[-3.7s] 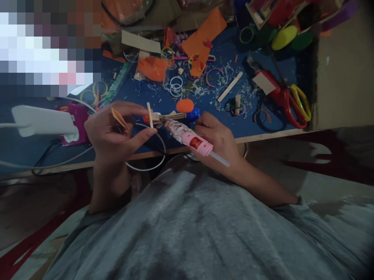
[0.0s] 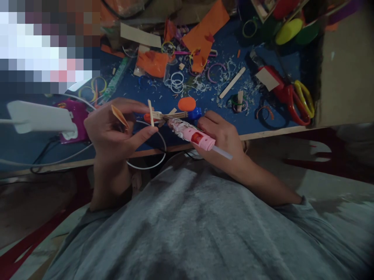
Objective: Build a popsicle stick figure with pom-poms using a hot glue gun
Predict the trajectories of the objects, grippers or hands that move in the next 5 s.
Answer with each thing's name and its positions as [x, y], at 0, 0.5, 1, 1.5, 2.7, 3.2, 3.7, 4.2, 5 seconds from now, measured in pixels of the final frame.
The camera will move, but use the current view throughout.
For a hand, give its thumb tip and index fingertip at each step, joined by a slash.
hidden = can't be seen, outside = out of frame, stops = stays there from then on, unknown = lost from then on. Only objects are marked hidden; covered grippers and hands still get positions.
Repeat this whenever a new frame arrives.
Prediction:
pink hot glue gun: [192, 135] [191, 133] [190, 133] [190, 137] [236, 125] [226, 123] [250, 110] [273, 68] [232, 72]
orange-backed popsicle stick: [120, 116] [120, 115] [120, 114] [120, 114] [126, 154] [169, 141] [161, 142] [143, 140] [146, 143]
left hand: [160, 128]/[148, 109] [160, 129]/[149, 108] [162, 129]/[148, 108] [160, 127]/[148, 110] [108, 131]/[127, 130] [162, 134]/[158, 124] [153, 134]/[149, 130] [145, 136]/[136, 126] [153, 142]/[144, 134]
right hand: [191, 133]/[199, 141] [191, 131]/[199, 139] [194, 132]/[199, 139] [192, 134]/[198, 141] [212, 133]/[205, 130] [185, 143]/[190, 139] [218, 125]/[205, 125] [252, 82]/[247, 82] [241, 73]/[238, 72]

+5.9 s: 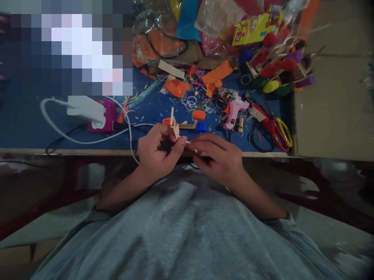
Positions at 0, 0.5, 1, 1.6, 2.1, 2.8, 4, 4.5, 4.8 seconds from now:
orange-backed popsicle stick: [176, 132] [187, 142] [176, 132] [178, 129] [183, 122] [180, 122] [180, 124] [183, 124] [183, 122]
left hand: [185, 138]/[175, 142] [187, 148]/[183, 148] [181, 143]/[173, 136] [174, 139]/[176, 133] [181, 136]/[171, 106] [175, 128]/[174, 114] [172, 120]/[181, 119] [172, 122]/[178, 121] [173, 122]/[180, 122]
right hand: [194, 151]/[186, 150] [185, 153]/[186, 150] [183, 148]/[181, 148] [186, 142]/[183, 144] [194, 134]/[189, 133] [194, 132]/[186, 131] [192, 131]/[184, 129] [188, 130]/[181, 126] [186, 128]/[180, 122]

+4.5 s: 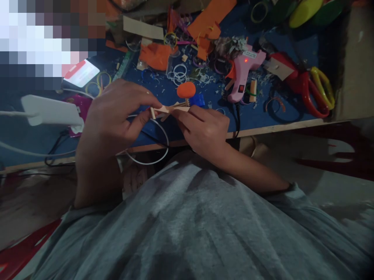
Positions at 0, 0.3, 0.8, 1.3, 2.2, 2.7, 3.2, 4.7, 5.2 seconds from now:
popsicle stick figure with colored discs: [175, 108] [175, 105] [175, 104] [175, 103] [173, 98] [171, 96] [171, 96] [175, 98] [172, 94]
orange-backed popsicle stick: [171, 109] [171, 106] [172, 105] [173, 104] [173, 99] [171, 94] [170, 94] [171, 99] hidden
left hand: [153, 110]/[161, 108] [154, 110]/[164, 107] [156, 110]/[163, 108] [151, 108]/[163, 102] [145, 108]/[162, 103] [146, 109]/[163, 104] [145, 107]/[163, 105] [148, 107]/[165, 104] [143, 108]/[164, 100]
right hand: [180, 115]/[172, 111] [178, 113]/[170, 106] [178, 113]/[168, 106] [181, 111]/[172, 105] [179, 114]/[166, 105] [181, 119]/[163, 103] [182, 122]/[163, 103] [181, 122]/[169, 103] [180, 126]/[162, 105]

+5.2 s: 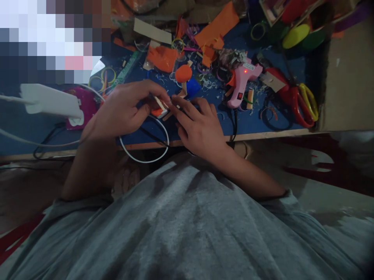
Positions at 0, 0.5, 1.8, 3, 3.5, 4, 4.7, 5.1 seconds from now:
left hand: [147, 106]/[169, 100] [153, 105]/[165, 92] [151, 104]/[154, 97] [152, 105]/[159, 101] [158, 107]/[163, 101] [158, 110]/[165, 101] [156, 106]/[158, 106] [155, 104]/[161, 101]
right hand: [181, 126]/[165, 105] [183, 124]/[165, 101] [168, 107]/[160, 108] [172, 109]/[165, 109] [175, 108]/[168, 110] [174, 107]/[166, 108] [168, 111]/[160, 108] [168, 110]/[161, 108]

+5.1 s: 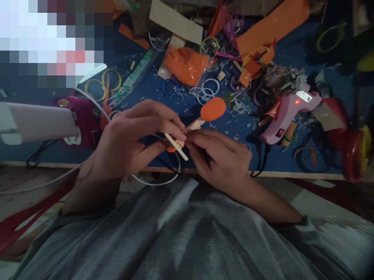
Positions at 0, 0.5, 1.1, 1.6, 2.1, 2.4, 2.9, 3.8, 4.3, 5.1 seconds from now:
popsicle stick figure with colored discs: [192, 127] [197, 129] [203, 131] [201, 130] [219, 141] [235, 161] [226, 159] [218, 163] [217, 153] [206, 138]
orange-backed popsicle stick: [193, 126] [199, 129] [204, 130] [201, 128] [212, 144] [219, 163] [220, 161] [210, 164] [209, 155] [202, 139]
left hand: [173, 136]/[185, 139] [181, 141]/[186, 137] [195, 147]/[190, 145] [196, 146]/[199, 139] [189, 133]/[182, 120] [219, 192]/[215, 163] [224, 197]/[209, 168] [224, 210]/[208, 178] [213, 172]/[213, 152] [209, 143]/[198, 140]
right hand: [190, 144]/[181, 143] [192, 147]/[182, 144] [200, 155]/[197, 147] [202, 154]/[199, 145] [233, 162]/[232, 149] [249, 202]/[255, 190] [248, 195]/[241, 174] [244, 188]/[230, 179] [244, 181]/[226, 178] [268, 118]/[308, 101]

